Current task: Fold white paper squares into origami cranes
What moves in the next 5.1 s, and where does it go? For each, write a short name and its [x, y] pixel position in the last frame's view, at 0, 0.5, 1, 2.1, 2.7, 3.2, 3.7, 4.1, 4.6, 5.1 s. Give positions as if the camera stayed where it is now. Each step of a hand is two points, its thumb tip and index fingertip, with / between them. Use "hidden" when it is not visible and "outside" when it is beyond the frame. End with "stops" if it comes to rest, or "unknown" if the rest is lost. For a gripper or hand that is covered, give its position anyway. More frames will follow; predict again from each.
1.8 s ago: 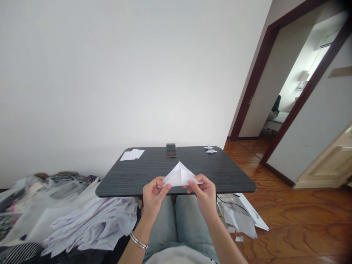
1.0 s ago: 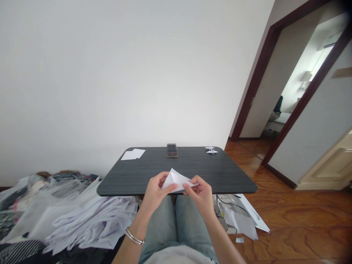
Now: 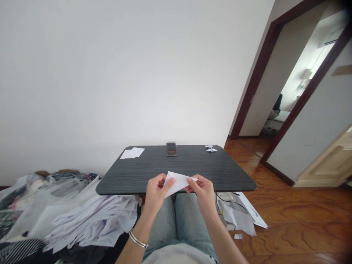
white folded paper triangle: [178, 183] [176, 187] [175, 187] [176, 192] stops
left hand: [176, 179]/[172, 186] [180, 184]/[180, 184] [180, 185]/[175, 174] [179, 185]/[173, 183] stops
right hand: [187, 178]/[187, 183] [187, 178]/[188, 184] [186, 178]/[187, 184] [188, 177]/[190, 181] [188, 179]/[187, 180] [188, 177]/[188, 181] [191, 176]/[191, 184] [191, 178]/[191, 182] [196, 175]/[194, 180] [191, 175]/[191, 183]

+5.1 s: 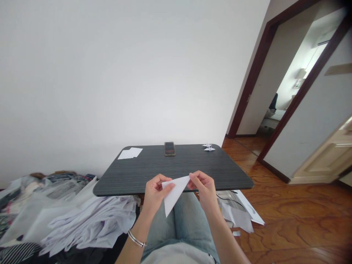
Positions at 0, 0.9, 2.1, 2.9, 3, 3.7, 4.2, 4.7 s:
white folded paper triangle: [173, 191] [175, 189] [175, 183] [177, 182] [176, 181] [176, 180] [175, 191] [176, 194]
left hand: [177, 184]/[171, 183] [177, 182]/[172, 183] [172, 178]/[168, 178] [177, 181]/[171, 184] [177, 181]/[172, 183] [175, 182]/[171, 180] [174, 183]/[176, 179] [178, 184]/[179, 184]
right hand: [190, 174]/[190, 181] [188, 172]/[188, 178] [179, 181]/[181, 187] [182, 180]/[183, 184] [182, 180]/[183, 184] [185, 176]/[186, 175] [179, 182]/[180, 180] [181, 178]/[182, 182]

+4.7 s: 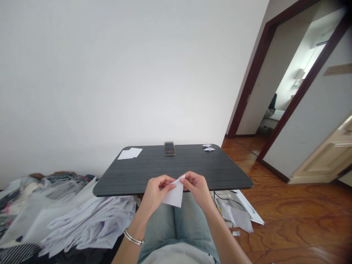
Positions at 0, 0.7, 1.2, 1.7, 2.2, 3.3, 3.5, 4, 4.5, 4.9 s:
right hand: [180, 179]/[181, 183] [183, 176]/[183, 182] [183, 175]/[182, 179] [182, 177]/[181, 181] [182, 176]/[179, 180] [181, 177]/[185, 179] [181, 177]/[183, 174] [181, 177]/[182, 181] [183, 177]/[182, 181] [186, 174]/[182, 180]

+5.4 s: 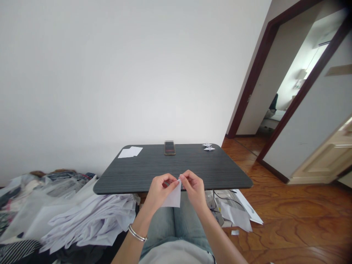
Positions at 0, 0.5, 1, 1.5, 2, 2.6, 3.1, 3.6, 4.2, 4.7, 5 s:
white folded paper triangle: [174, 196] [178, 189] [178, 184] [171, 186] [169, 186] stops
left hand: [179, 181]/[178, 186] [176, 183]/[174, 188] [171, 182]/[170, 186] [171, 180]/[169, 183] [171, 180]/[169, 184] [170, 178]/[168, 181] [171, 179]/[169, 181] [172, 178]/[168, 184] [174, 179]/[172, 183] [170, 177]/[169, 181] [167, 174]/[164, 180]
right hand: [181, 176]/[181, 183] [189, 170]/[188, 177] [186, 173]/[187, 178] [180, 180]/[180, 184] [181, 182]/[182, 187] [181, 180]/[180, 186] [179, 182]/[179, 189] [177, 181]/[176, 186] [176, 182]/[176, 188] [176, 181]/[176, 186] [175, 181]/[174, 185]

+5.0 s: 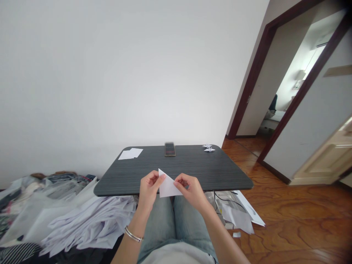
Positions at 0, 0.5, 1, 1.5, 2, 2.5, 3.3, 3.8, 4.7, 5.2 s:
white folded paper triangle: [167, 187] [169, 192] [174, 198] [176, 200] [177, 201] [177, 201] [177, 203] [177, 203] [173, 200] [169, 193]
left hand: [167, 175]/[164, 181] [166, 175]/[165, 178] [170, 180]/[169, 177] [169, 178]/[167, 182] [169, 179]/[167, 176] [165, 177]/[167, 179] [169, 183]/[168, 186] [170, 183]/[167, 188] [167, 178]/[164, 187] [160, 174]/[158, 182]
right hand: [175, 183]/[175, 187] [173, 184]/[174, 190] [173, 182]/[173, 188] [172, 183]/[171, 189] [172, 183]/[172, 190] [172, 184]/[172, 190] [170, 185]/[170, 190] [171, 185]/[171, 190] [172, 185]/[171, 189] [179, 187]/[180, 193]

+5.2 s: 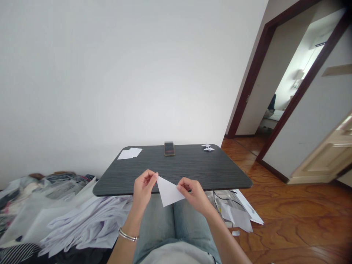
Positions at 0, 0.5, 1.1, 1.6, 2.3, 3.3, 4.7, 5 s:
white folded paper triangle: [168, 192] [166, 185] [164, 182] [167, 183] [169, 183] [173, 183] [173, 189] [173, 189]
left hand: [159, 173]/[156, 181] [152, 172]/[152, 177] [165, 177]/[161, 172] [169, 180]/[167, 176] [162, 175]/[163, 185] [162, 176]/[163, 181] [171, 183]/[172, 186] [172, 181]/[174, 182]
right hand: [178, 186]/[179, 192] [184, 180]/[186, 187] [184, 176]/[184, 181] [182, 176]/[180, 177] [183, 175]/[182, 178] [186, 173]/[185, 180] [182, 173]/[182, 182] [181, 172]/[181, 182]

